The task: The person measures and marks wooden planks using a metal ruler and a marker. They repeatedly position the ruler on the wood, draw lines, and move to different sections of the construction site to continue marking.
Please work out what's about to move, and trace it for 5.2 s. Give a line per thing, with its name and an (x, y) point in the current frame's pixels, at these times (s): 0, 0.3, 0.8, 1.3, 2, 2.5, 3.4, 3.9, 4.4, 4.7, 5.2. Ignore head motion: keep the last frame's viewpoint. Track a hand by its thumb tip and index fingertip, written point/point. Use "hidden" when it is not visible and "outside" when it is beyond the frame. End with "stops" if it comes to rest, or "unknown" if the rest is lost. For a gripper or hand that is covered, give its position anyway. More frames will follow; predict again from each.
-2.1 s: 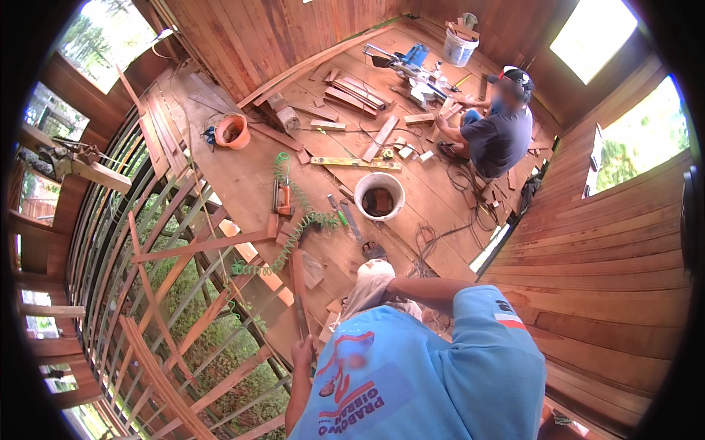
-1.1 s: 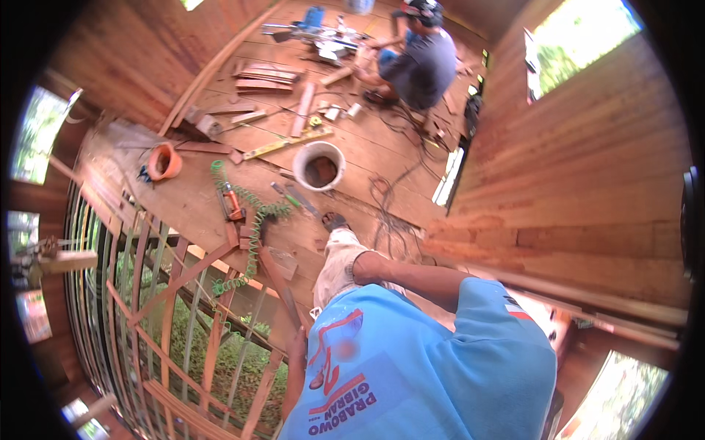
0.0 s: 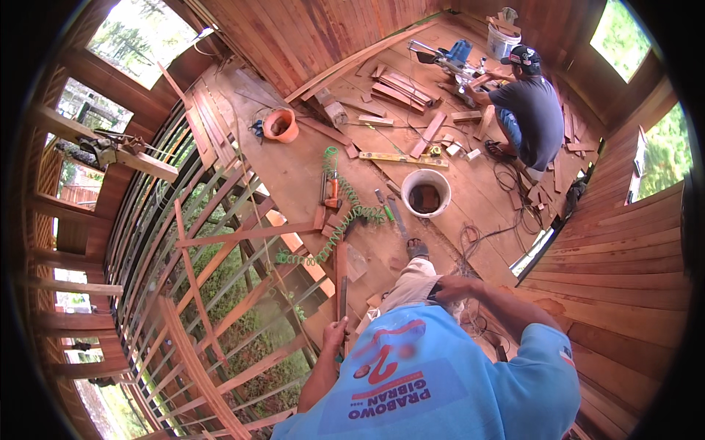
metal try square with teal handle: (343, 305) (339, 315) (337, 284) (319, 240) (320, 163) (292, 126) (287, 88) (282, 66) (271, 44) (269, 28) (261, 23)
black tape measure with marker: (437, 290) (441, 291) (439, 260) (457, 205) (472, 166) (357, 92) (341, 39) (337, 29) (311, 33) (306, 35) (297, 22)
left hand: (346, 317)/(347, 327) (342, 313)/(347, 322) (342, 280)/(349, 289) (322, 235)/(327, 248) (327, 166)/(326, 171) (298, 127)/(295, 129) (289, 89)/(291, 92) (284, 67)/(286, 70) (273, 43)/(273, 45) (271, 27)/(269, 28) (263, 20)/(258, 24)
right hand: (435, 299)/(427, 293) (445, 297)/(437, 290) (440, 263)/(442, 256) (463, 208)/(459, 202) (472, 162)/(469, 167) (360, 84)/(355, 91) (344, 32)/(338, 40) (339, 24)/(336, 29) (312, 29)/(309, 34) (307, 32)/(305, 37) (296, 20)/(295, 24)

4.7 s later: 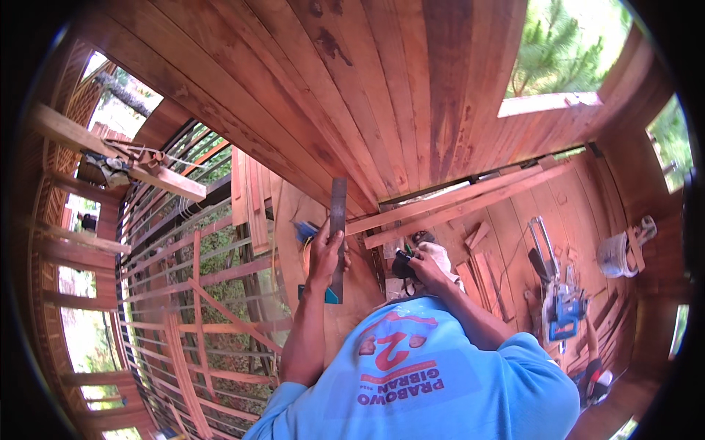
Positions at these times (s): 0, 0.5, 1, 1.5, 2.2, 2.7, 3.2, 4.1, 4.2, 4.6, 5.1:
metal try square with teal handle: (337, 225) (331, 160) stops
black tape measure with marker: (403, 264) (404, 188) (403, 179) (401, 187) (397, 183) (393, 179) (400, 191) (399, 182) (399, 182) (397, 185) (399, 188)
left hand: (341, 232)/(340, 217) (336, 160)/(326, 151) (331, 159)/(329, 157) (332, 159)/(330, 157) (333, 157)/(329, 154) (333, 155)/(330, 153) (332, 154)/(331, 153) stops
right hand: (407, 261)/(401, 262) (405, 182)/(399, 185) (405, 173)/(397, 177) (400, 179)/(396, 183) (399, 177)/(392, 180) (394, 174)/(387, 176) (403, 190)/(396, 190) (399, 178)/(395, 182) (399, 177)/(396, 182) (396, 179)/(396, 186) (396, 181)/(395, 189)

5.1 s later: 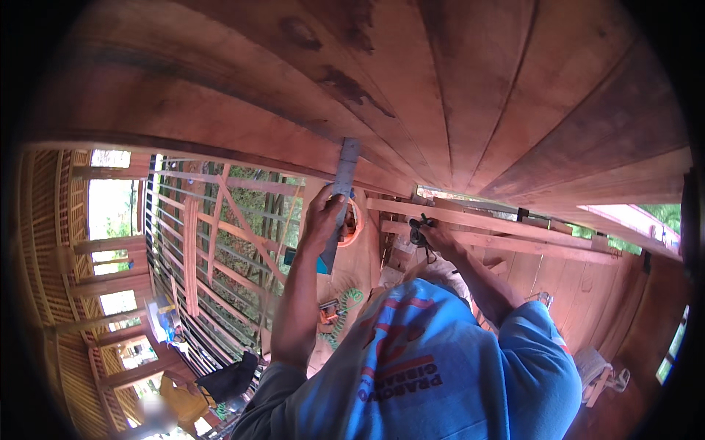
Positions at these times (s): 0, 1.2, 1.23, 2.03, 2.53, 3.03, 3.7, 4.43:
metal try square with teal handle: (342, 192) (337, 271) (337, 269) (305, 241) (297, 184) (318, 182) stops
black tape measure with marker: (419, 233) (358, 276) (356, 279) (331, 226) (358, 249) (375, 262) (375, 257) (369, 252)
left hand: (343, 198)/(346, 194) (338, 293)/(328, 277) (336, 292)/(326, 275) (277, 245)/(277, 246) (273, 170)/(282, 168) (287, 161)/(297, 159) stops
right hand: (419, 225)/(415, 230) (353, 267)/(340, 261) (353, 268)/(339, 262) (332, 207)/(322, 208) (363, 234)/(357, 230) (380, 248)/(375, 243) (378, 242)/(375, 241) (365, 258)/(370, 241)

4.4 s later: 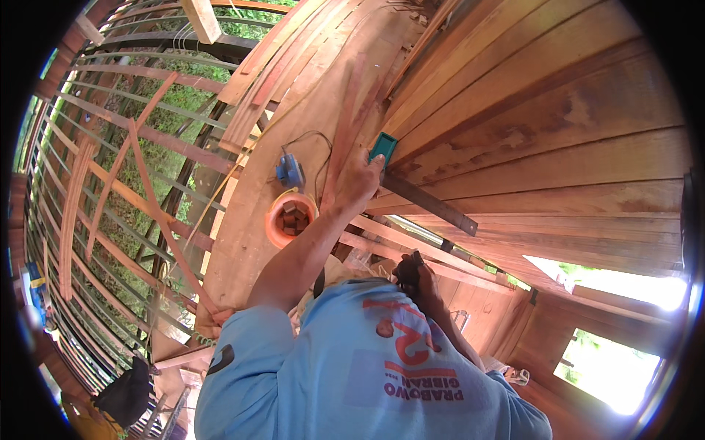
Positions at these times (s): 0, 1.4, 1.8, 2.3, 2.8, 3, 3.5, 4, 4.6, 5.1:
metal try square with teal handle: (419, 198) (418, 197) (320, 209) (317, 165) (381, 142) (381, 146) (391, 135) (392, 135) (394, 130) (396, 128)
left hand: (381, 156)/(381, 160) (379, 157)/(379, 162) (316, 212)/(319, 204) (329, 193)/(329, 191) (395, 179)/(368, 157) (395, 178)/(373, 151) (393, 166)/(375, 144) (385, 165)/(379, 151) (385, 153)/(380, 158) (386, 152)/(385, 154)
right hand: (406, 277)/(405, 261) (400, 284)/(403, 263) (413, 274)/(404, 262) (416, 267)/(400, 262) unknown

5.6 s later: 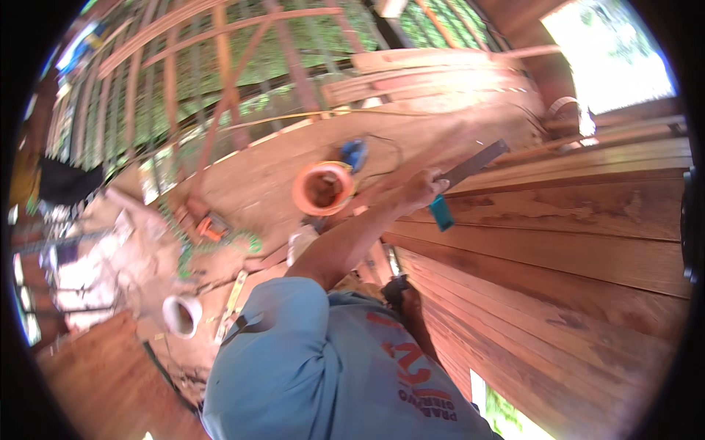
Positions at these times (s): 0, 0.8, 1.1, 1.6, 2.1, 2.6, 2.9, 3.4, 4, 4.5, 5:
metal try square with teal handle: (460, 172) (227, 307) (208, 254) (165, 245) (164, 278) (188, 325) (197, 339) (150, 348) (129, 350) (84, 385) (97, 399)
black tape measure with marker: hidden (380, 288) (345, 267) (262, 187) (195, 182) (144, 176) (149, 208) (120, 258) (100, 279) (72, 290) (80, 292)
left hand: (444, 183)/(440, 189) (249, 311)/(247, 308) (224, 265)/(226, 263) (172, 247)/(175, 243) (167, 276)/(171, 274) (188, 319)/(192, 318) (195, 331)/(199, 330) (155, 346)/(158, 344) (133, 352)/(136, 349) (89, 376)/(89, 374) (97, 397)/(92, 388)

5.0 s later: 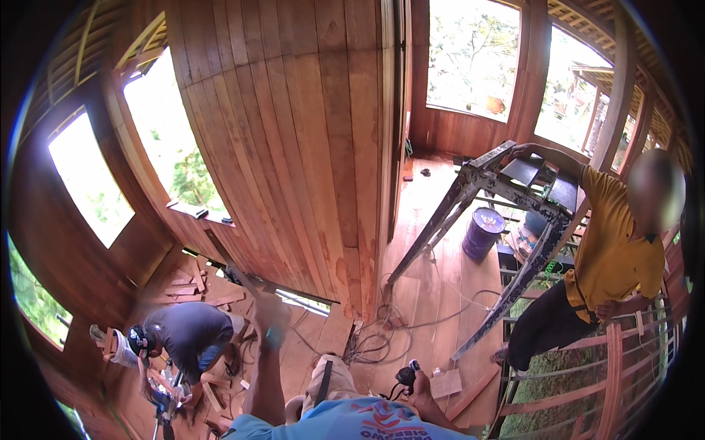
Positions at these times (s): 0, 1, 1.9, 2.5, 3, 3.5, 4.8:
metal try square with teal handle: (253, 295) (338, 216) (332, 257) (333, 285) (348, 289) (326, 292) (290, 173)
black tape measure with marker: (407, 376) (368, 341) (350, 342) (326, 364) (323, 365) (317, 347) hidden
left hand: (257, 297)/(274, 298) (318, 204)/(328, 204) (332, 234)/(340, 229) (329, 269)/(339, 257) (337, 278)/(342, 269) (322, 276)/(334, 264) (317, 128)/(333, 95)
right hand: (416, 367)/(406, 371) (376, 335)/(368, 335) (358, 340)/(352, 338) (334, 362)/(333, 361) (329, 360)/(331, 364) (322, 342)/(321, 345) (353, 240)/(348, 251)

